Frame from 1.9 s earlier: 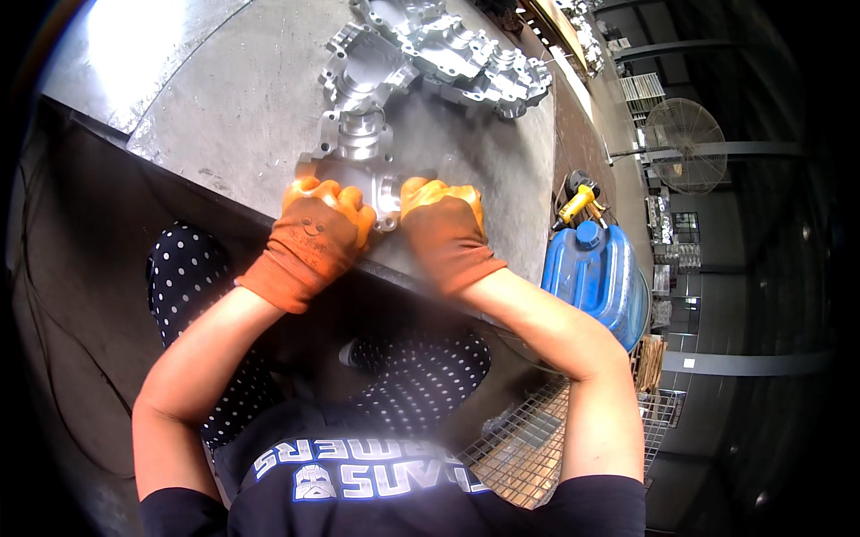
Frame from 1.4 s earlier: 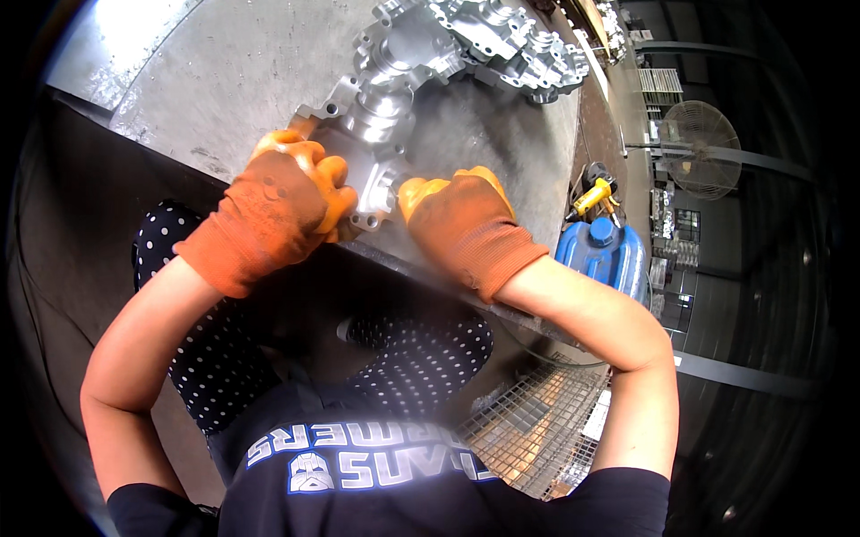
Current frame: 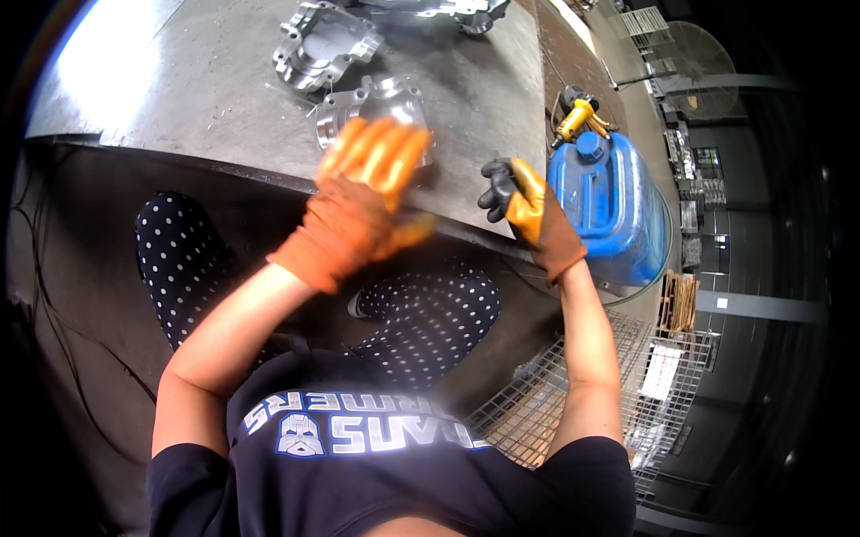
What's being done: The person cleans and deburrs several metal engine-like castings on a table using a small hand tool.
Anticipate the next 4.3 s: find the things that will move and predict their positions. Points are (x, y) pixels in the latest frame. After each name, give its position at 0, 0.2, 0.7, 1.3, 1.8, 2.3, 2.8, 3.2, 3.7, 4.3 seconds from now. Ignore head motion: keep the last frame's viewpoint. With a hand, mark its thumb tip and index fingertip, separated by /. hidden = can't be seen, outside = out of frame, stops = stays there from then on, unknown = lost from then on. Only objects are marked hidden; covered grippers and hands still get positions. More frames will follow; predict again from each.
small dark deburring tool: (494, 175) (468, 149) hidden hidden (446, 145) hidden hidden hidden hidden (407, 186)
silver half-housing casting: (372, 121) (386, 122) (381, 123) (402, 117) (392, 106) (394, 104) (392, 102) (390, 104) (374, 117) (366, 121)
left hand: (424, 212)/(426, 138) (403, 178)/(390, 140) (394, 174)/(383, 145) (432, 192)/(424, 129) (414, 162)/(394, 136) (421, 161)/(397, 135) (418, 159)/(396, 136) (402, 161)/(388, 140) (359, 166)/(363, 131) (331, 171)/(353, 133)
right hand: (496, 175)/(488, 177) (470, 152)/(479, 143) (465, 120)/(460, 119) (450, 169)/(446, 161) (450, 149)/(464, 138) (460, 139)/(465, 127) (458, 140)/(465, 129) (447, 144)/(456, 143) (441, 171)/(441, 164) (419, 198)/(410, 176)

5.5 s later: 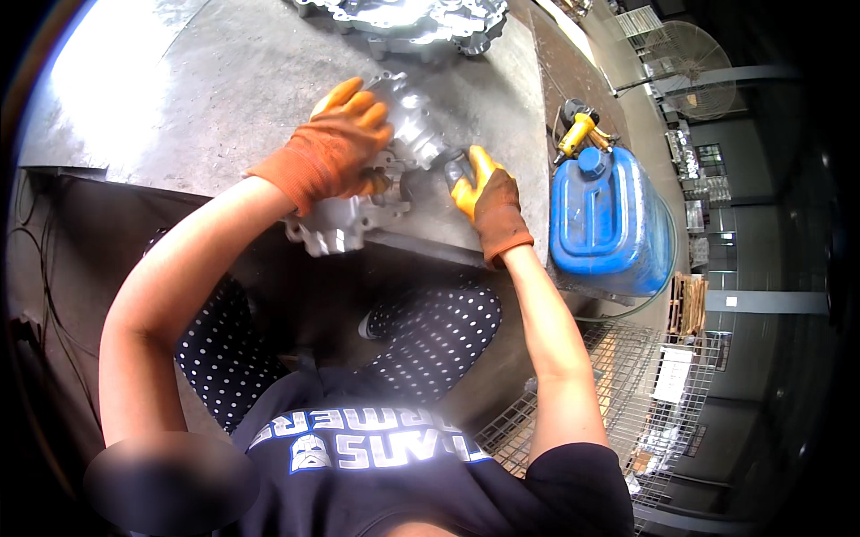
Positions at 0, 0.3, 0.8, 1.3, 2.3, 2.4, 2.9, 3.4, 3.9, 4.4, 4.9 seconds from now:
small dark deburring tool: (457, 169) (444, 180) (434, 182) (434, 185) (437, 183) (437, 184) (432, 183) (426, 182) (420, 180) (450, 142) (460, 223)
silver half-housing casting: (394, 124) (394, 125) (393, 120) (394, 122) (387, 118) (387, 118) (389, 117) (393, 112) (380, 118) (376, 101) (338, 102)
left hand: (379, 177)/(388, 124) (396, 191)/(393, 141) (408, 190)/(391, 147) (411, 189)/(393, 148) (410, 188)/(396, 150) (408, 187)/(396, 150) (406, 188)/(399, 148) (364, 162)/(392, 122) (327, 160)/(371, 121) (348, 150)/(374, 105) (300, 148)/(313, 112)
right hand: (453, 175)/(466, 158) (453, 183)/(470, 172) (453, 173)/(464, 165) (454, 173)/(466, 166) (457, 175)/(470, 165) (460, 173)/(472, 161) (459, 180)/(464, 169) (450, 182)/(449, 177) (436, 187)/(429, 173) (444, 153)/(431, 155) (441, 219)/(444, 213)

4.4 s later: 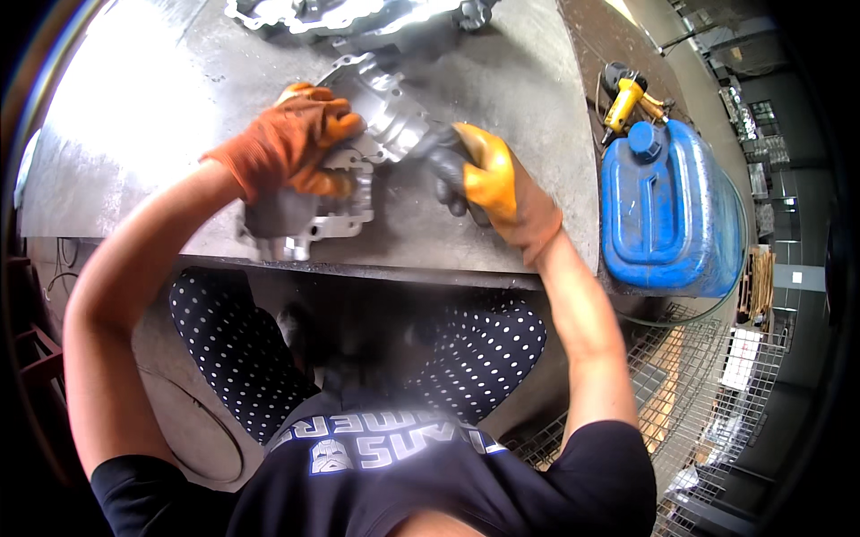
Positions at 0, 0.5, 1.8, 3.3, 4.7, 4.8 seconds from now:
small dark deburring tool: (445, 152) (475, 247) (481, 174) (482, 168) (488, 155) (485, 156)
silver half-housing casting: (365, 110) (315, 124) (356, 146) (121, 120) stops
silver half-housing casting: hidden hidden hidden (361, 20) (318, 169) (313, 173)
left hand: (340, 174)/(359, 117) (285, 184)/(287, 144) (398, 192)/(393, 170) (326, 35)/(329, 27) (267, 186)/(300, 174) (255, 192)/(291, 177)
right hand: (436, 168)/(426, 170) (450, 245)/(456, 235) (481, 147)/(454, 158) (472, 187)/(485, 176) (487, 177)/(499, 161) (482, 180)/(494, 164)

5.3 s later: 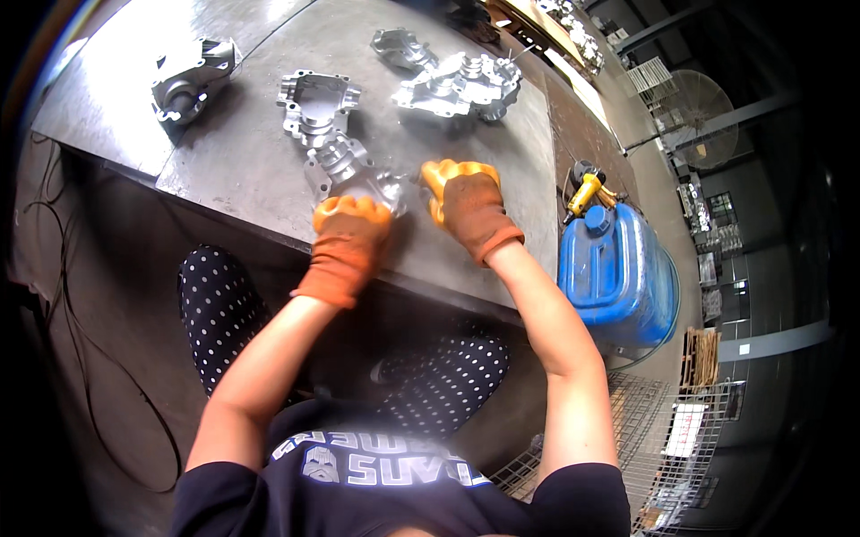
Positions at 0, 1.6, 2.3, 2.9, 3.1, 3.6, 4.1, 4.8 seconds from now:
small dark deburring tool: (425, 185) (395, 216) hidden hidden hidden (370, 249) (485, 237) (447, 250)
silver half-housing casting: (353, 185) (336, 202) (334, 203) (320, 205) (318, 207) (313, 206) (391, 198) (398, 214)
left hand: (389, 233)/(375, 219) (354, 254)/(339, 241) (346, 259)/(335, 243) (284, 249)/(298, 229) (276, 249)/(295, 229) (280, 250)/(291, 229) (429, 271)/(432, 214) (394, 248)/(379, 219)
right hand: (429, 193)/(434, 183) (406, 221)/(411, 210) (415, 218)/(414, 208) (392, 238)/(391, 234) (386, 242)/(386, 237) (387, 249)/(370, 232) (476, 242)/(479, 237) (471, 225)/(467, 223)

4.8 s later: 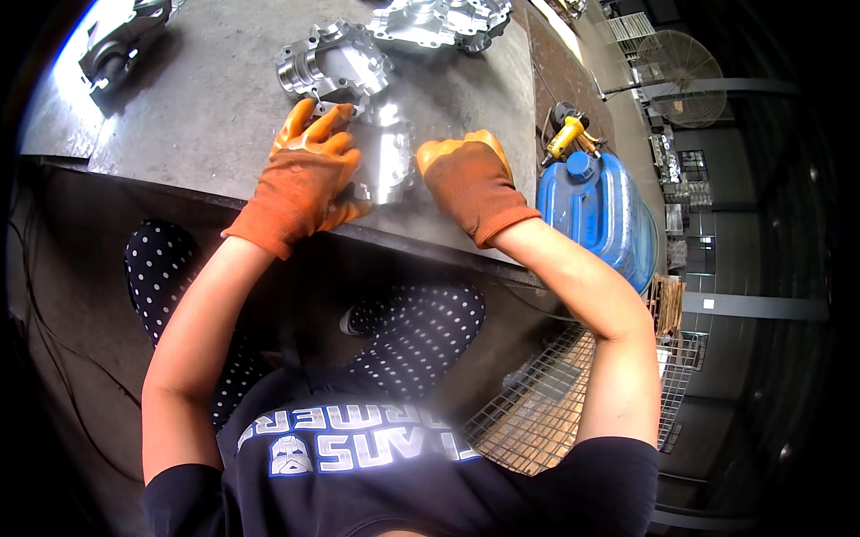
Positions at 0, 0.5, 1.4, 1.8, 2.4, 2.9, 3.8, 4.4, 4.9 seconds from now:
small dark deburring tool: (420, 198) (387, 211) hidden hidden hidden hidden (422, 170) (432, 205) (411, 137)
silver half-housing casting: (363, 158) (357, 146) (383, 113) (384, 113) (384, 116) (376, 124) (368, 120) (417, 140) (339, 104)
silver half-housing casting: (335, 63) (338, 60) (280, 86) stops
left hand: (359, 197)/(341, 165) (314, 98)/(327, 63) (401, 165)/(387, 145) (402, 168)/(388, 149) (399, 172)/(387, 155) (374, 179)/(373, 152) (360, 178)/(371, 135) (352, 144)/(397, 114) (343, 179)/(344, 109)
right hand: (446, 168)/(442, 165) (388, 216)/(378, 219) (436, 166)/(447, 152) (436, 167)/(448, 153) (441, 165)/(448, 150) (439, 179)/(440, 179) (425, 185)/(413, 173) (427, 203)/(414, 204) (407, 145)/(421, 130)

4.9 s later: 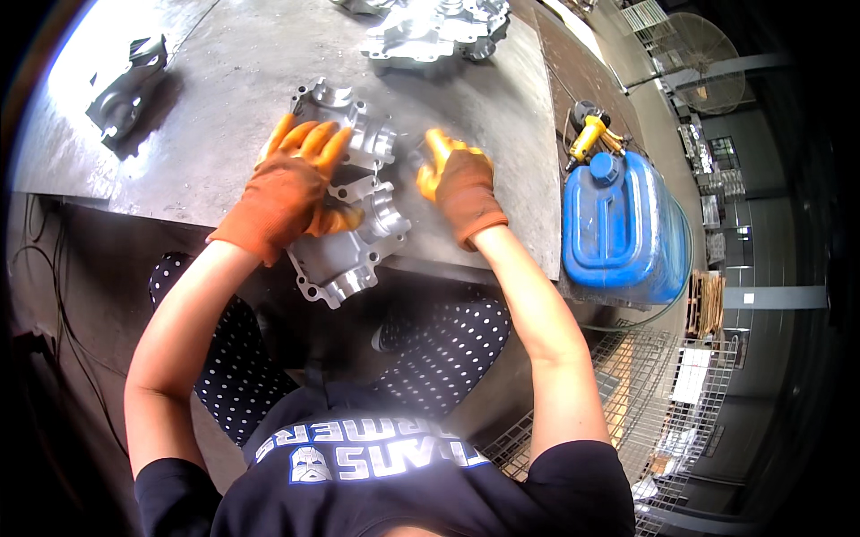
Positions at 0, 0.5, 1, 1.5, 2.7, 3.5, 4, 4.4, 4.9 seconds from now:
small dark deburring tool: (422, 156) (409, 166) (411, 168) hidden (392, 186) (385, 176) (379, 168) (379, 167) hidden
silver half-housing casting: (339, 132) (343, 130) (347, 131) (347, 131) (335, 131) (335, 93) stops
silver half-housing casting: (344, 244) (344, 244) (344, 244) (344, 244) (344, 244) (299, 167) stops
left hand: (352, 206)/(344, 136) (354, 214)/(356, 147) (355, 217)/(357, 148) (358, 222)/(359, 157) (301, 212)/(352, 142) (317, 219)/(305, 168) (331, 220)/(321, 180) stops
right hand: (419, 164)/(431, 147) (418, 167)/(429, 157) (421, 172)/(433, 157) (429, 178)/(436, 156) (414, 199)/(397, 179) (390, 196)/(402, 181) (385, 185)/(398, 171) (383, 185)/(399, 171) (403, 187)/(403, 176)

